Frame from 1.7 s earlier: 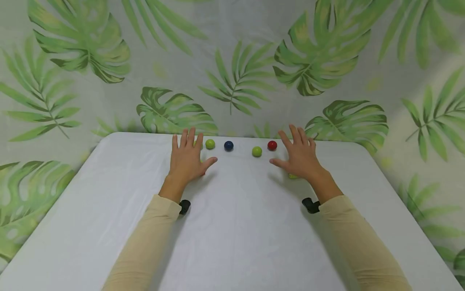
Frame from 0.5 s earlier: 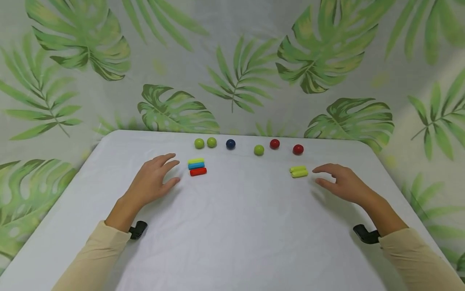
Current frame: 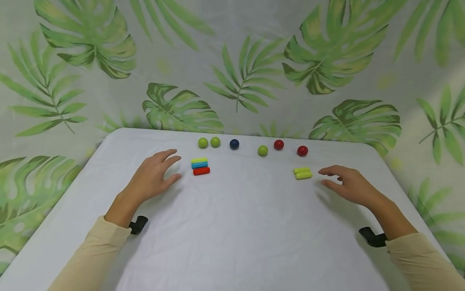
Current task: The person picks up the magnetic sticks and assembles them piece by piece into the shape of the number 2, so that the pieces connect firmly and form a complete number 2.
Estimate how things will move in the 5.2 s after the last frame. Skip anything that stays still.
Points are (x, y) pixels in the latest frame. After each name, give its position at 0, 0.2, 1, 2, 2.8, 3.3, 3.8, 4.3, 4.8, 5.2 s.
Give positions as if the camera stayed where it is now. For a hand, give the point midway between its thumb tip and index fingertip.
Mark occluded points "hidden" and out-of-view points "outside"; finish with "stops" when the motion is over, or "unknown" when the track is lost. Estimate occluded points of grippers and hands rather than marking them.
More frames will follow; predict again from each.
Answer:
yellow-green magnetic stick: (199, 160) (199, 160) (199, 160) (200, 160) (199, 158) (201, 154) (223, 163) (234, 169) (241, 170) (245, 170)
left hand: (184, 167) (185, 168) (193, 167) (204, 157) (204, 157) (205, 154) (228, 161) (240, 169) (247, 171) (250, 170)
right hand: (322, 178) (321, 176) (304, 179) (284, 180) (282, 179) (283, 181) (289, 183) (291, 183) (289, 182) (289, 180)

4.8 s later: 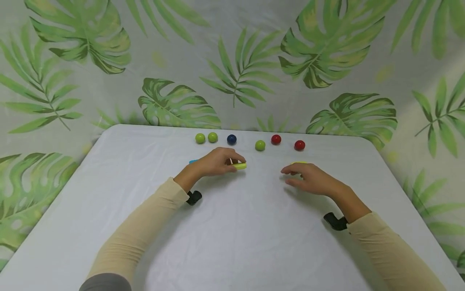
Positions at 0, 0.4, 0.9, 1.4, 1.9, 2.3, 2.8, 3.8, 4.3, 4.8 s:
green magnetic ball: (260, 145) (260, 145) (260, 145) (260, 145) (260, 146) (261, 148) (263, 155) (264, 164) (259, 164) (260, 164)
right hand: (286, 177) (286, 175) (279, 160) (266, 145) (261, 147) (262, 148) (265, 155) (266, 164) (260, 163) (261, 163)

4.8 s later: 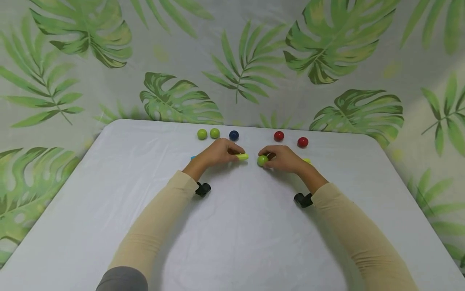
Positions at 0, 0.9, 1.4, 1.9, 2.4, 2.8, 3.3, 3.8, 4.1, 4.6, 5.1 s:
yellow-green magnetic stick: (241, 157) (244, 158) (250, 160) stops
left hand: (245, 157) (248, 158) (253, 159) (254, 160) (253, 160) (253, 160) (253, 160) (253, 160) (251, 157) (213, 149) (199, 142)

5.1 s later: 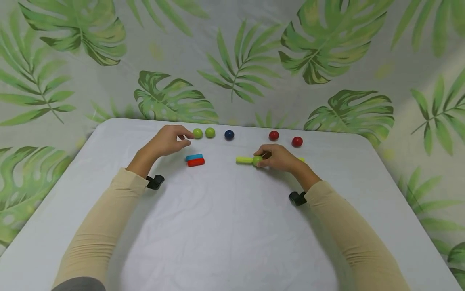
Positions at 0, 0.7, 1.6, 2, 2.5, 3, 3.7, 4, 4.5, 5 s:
green magnetic ball: (198, 133) (198, 133) (198, 133) (197, 134) (197, 135) (190, 136) (176, 143) (180, 148) (189, 156) (210, 159)
left hand: (195, 141) (197, 134) (199, 131) (205, 134) (205, 135) (197, 135) (182, 141) (187, 148) (195, 156) (216, 159)

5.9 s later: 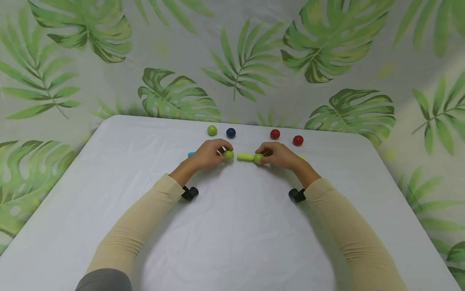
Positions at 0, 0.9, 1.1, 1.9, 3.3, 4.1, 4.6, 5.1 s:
left hand: (233, 155) (234, 154) (236, 154) (236, 155) (254, 157) (265, 159) (269, 160) (269, 159)
right hand: (259, 158) (260, 158) (259, 158) (258, 157) (328, 166) (319, 165) (309, 158) (299, 156)

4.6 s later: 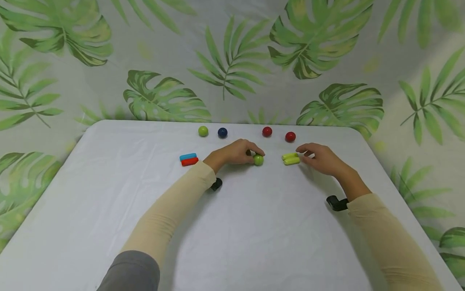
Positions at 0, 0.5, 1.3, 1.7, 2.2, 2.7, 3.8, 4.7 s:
yellow-green magnetic stick: (290, 156) (290, 156) (289, 156) (289, 156) (292, 153) (287, 166) (271, 170) (265, 168)
right hand: (302, 154) (292, 153) (291, 155) (292, 156) (294, 150) (288, 164) (272, 167) (267, 165)

